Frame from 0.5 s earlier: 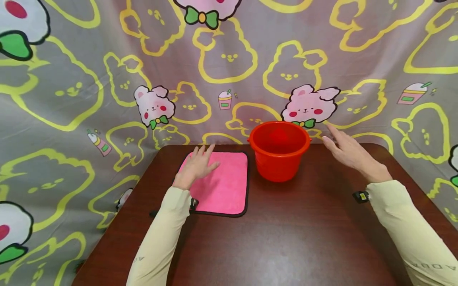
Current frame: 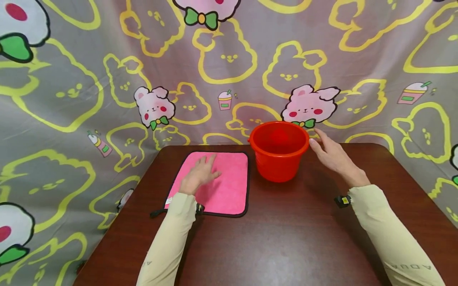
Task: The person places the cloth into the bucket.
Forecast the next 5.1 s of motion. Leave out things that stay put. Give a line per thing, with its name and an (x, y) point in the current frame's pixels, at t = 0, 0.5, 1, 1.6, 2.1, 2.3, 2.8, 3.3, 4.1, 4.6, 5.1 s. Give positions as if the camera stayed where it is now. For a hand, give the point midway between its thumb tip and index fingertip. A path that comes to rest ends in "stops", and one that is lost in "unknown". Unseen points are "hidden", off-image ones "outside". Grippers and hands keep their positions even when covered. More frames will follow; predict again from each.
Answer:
pink cloth with black trim: (213, 184) (213, 184) (215, 184) (216, 184) (215, 181) (217, 183) (225, 172) (228, 155) (246, 132) (273, 121) (282, 128)
left hand: (218, 163) (218, 177) (216, 183) (210, 172) (206, 162) (208, 159) (208, 150) (209, 133) (227, 109) (258, 102) (270, 107)
right hand: (312, 135) (305, 137) stops

